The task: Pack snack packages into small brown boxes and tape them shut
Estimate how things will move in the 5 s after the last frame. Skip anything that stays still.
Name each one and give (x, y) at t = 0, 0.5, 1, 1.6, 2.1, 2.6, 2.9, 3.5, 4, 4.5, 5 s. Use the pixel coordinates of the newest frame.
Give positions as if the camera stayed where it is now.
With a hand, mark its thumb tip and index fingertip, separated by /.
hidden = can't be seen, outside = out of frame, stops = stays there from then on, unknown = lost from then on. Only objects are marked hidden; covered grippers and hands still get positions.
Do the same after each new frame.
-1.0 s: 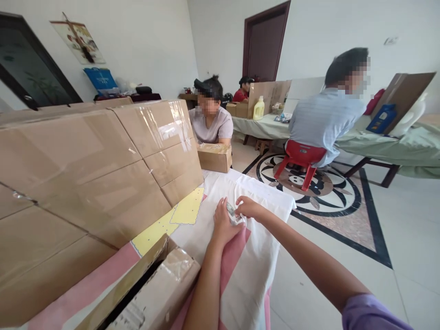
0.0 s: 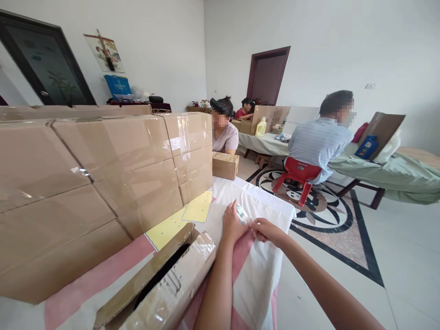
left hand: (249, 223)/(236, 200) (250, 224)/(237, 201) (250, 223)/(238, 201) (249, 223)/(240, 203) (251, 224)/(240, 205) (249, 222)/(240, 204) (249, 224)/(240, 204) (246, 219)/(240, 205) (245, 219)/(240, 205) (245, 219)/(240, 205) (251, 241)/(249, 232)
right hand: (248, 224)/(255, 227) (250, 229)/(253, 229) (253, 225)/(258, 230) (249, 218)/(251, 224) (251, 223)/(252, 227) (251, 224)/(253, 230) (250, 225)/(254, 232) (250, 224)/(252, 230) (250, 224)/(249, 230) (248, 224)/(248, 232) (255, 248)/(252, 253)

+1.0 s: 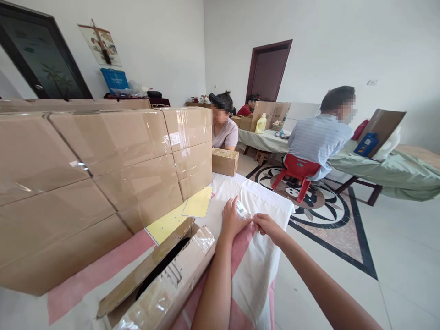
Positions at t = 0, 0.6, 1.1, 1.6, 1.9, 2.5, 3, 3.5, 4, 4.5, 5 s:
small brown cardboard box with printed flap: (167, 280) (167, 280) (167, 280) (167, 280) (167, 280) (167, 280) (167, 280) (167, 280) (167, 280) (167, 280) (154, 298)
piece of clear tape: hidden hidden hidden hidden hidden hidden hidden hidden (252, 235) (204, 317) (104, 328)
left hand: (249, 218)/(237, 196) (249, 218)/(239, 199) (250, 219)/(240, 200) (248, 218)/(239, 200) (248, 219)/(240, 200) (245, 214)/(240, 201) (244, 214)/(240, 201) (244, 214)/(239, 201) (250, 235)/(248, 226) (195, 327)/(195, 313) outside/(87, 320)
right hand: (252, 220)/(257, 225) (249, 213)/(250, 219) (250, 218)/(251, 222) (250, 219)/(253, 225) (250, 220)/(253, 227) (249, 219)/(251, 225) (249, 219)/(249, 225) (248, 219)/(247, 227) (254, 242)/(252, 247) outside/(210, 329) (174, 272)/(165, 245)

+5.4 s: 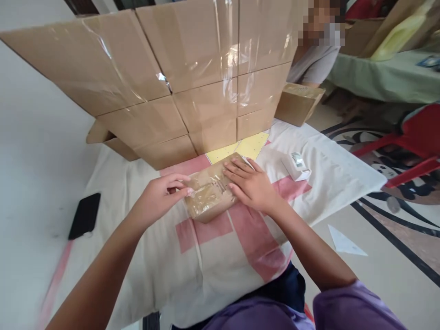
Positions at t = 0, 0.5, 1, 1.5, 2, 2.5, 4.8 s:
left hand: (191, 188)/(189, 181) (196, 193)/(193, 191) (194, 192)/(191, 188) (193, 194)/(196, 184) (190, 188)/(191, 181) (193, 185)/(192, 175) (177, 210)/(177, 215)
right hand: (230, 185)/(221, 172) (231, 183)/(223, 172) (231, 183)/(224, 173) (231, 182)/(223, 173) (233, 182)/(223, 174) (242, 186)/(242, 154) unknown

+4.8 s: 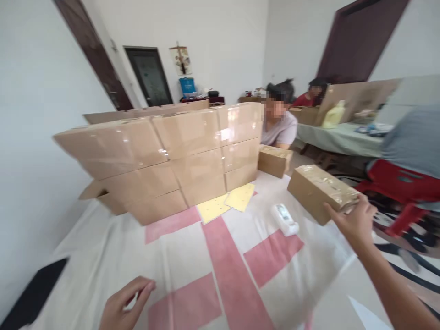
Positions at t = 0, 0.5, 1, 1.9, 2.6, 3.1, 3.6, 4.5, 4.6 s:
small brown cardboard box with yellowed tape: (104, 196) (104, 196) (112, 187) (58, 195) (140, 232) (213, 265) (211, 267) (213, 280) (211, 280)
white and green drink carton: hidden hidden hidden (104, 185) (259, 238) (208, 220) (203, 324) (204, 273) (201, 273)
left hand: (155, 282)/(154, 290) (118, 217)/(101, 214) (109, 201)/(111, 197) (59, 219)/(61, 213) unknown

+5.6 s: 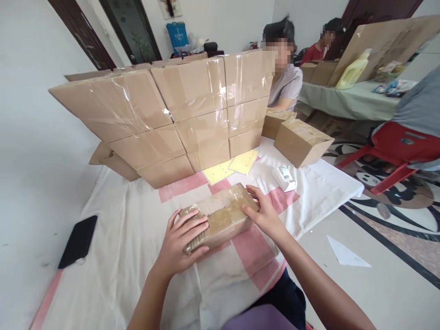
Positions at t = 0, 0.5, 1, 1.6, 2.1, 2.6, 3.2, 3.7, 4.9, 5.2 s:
piece of clear tape: hidden hidden hidden hidden hidden hidden hidden hidden (275, 246) (248, 260)
left hand: (204, 245)/(207, 226) (192, 240)/(190, 225) (297, 248)/(306, 236) (294, 189)/(282, 168) (293, 190)/(284, 169) (294, 189)/(284, 170) (294, 188)/(283, 170) (292, 188)/(283, 170) (271, 246)/(276, 246) (235, 256)/(236, 260)
right hand: (241, 206)/(244, 187) (300, 178)/(295, 178) (286, 176)/(290, 182) (292, 177)/(293, 179) (293, 185)/(296, 186) (292, 189)/(295, 191) (294, 187)/(295, 189) (293, 194)/(297, 196) (276, 253)/(273, 256) (270, 222)/(264, 212)

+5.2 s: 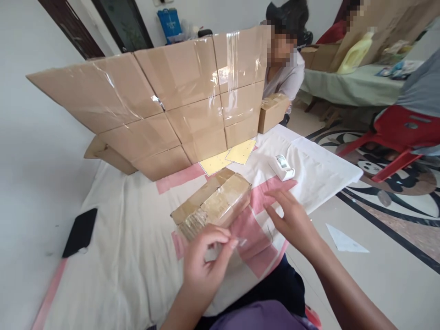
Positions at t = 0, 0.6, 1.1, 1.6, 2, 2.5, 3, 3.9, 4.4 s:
small brown cardboard box with yellowed tape: (212, 206) (212, 205) (211, 205) (210, 207) (217, 201) (293, 216) (306, 141) (267, 134) (267, 134)
piece of clear tape: (239, 241) (185, 218) (188, 213) (184, 213) hidden hidden hidden hidden hidden
left hand: (227, 239)/(227, 242) (185, 219)/(179, 215) (188, 218)/(182, 207) (186, 212)/(177, 203) (187, 220)/(180, 204) (182, 216)/(185, 206) (212, 233)/(211, 223) (198, 234)/(200, 236) (160, 213)/(157, 211)
right hand: (264, 207)/(259, 197) (224, 198)/(214, 188) (224, 197)/(214, 189) (228, 197)/(220, 176) (240, 207)/(235, 167) (330, 236)/(334, 188) (317, 149)/(358, 133) (164, 226)/(181, 223) (148, 197)/(152, 200)

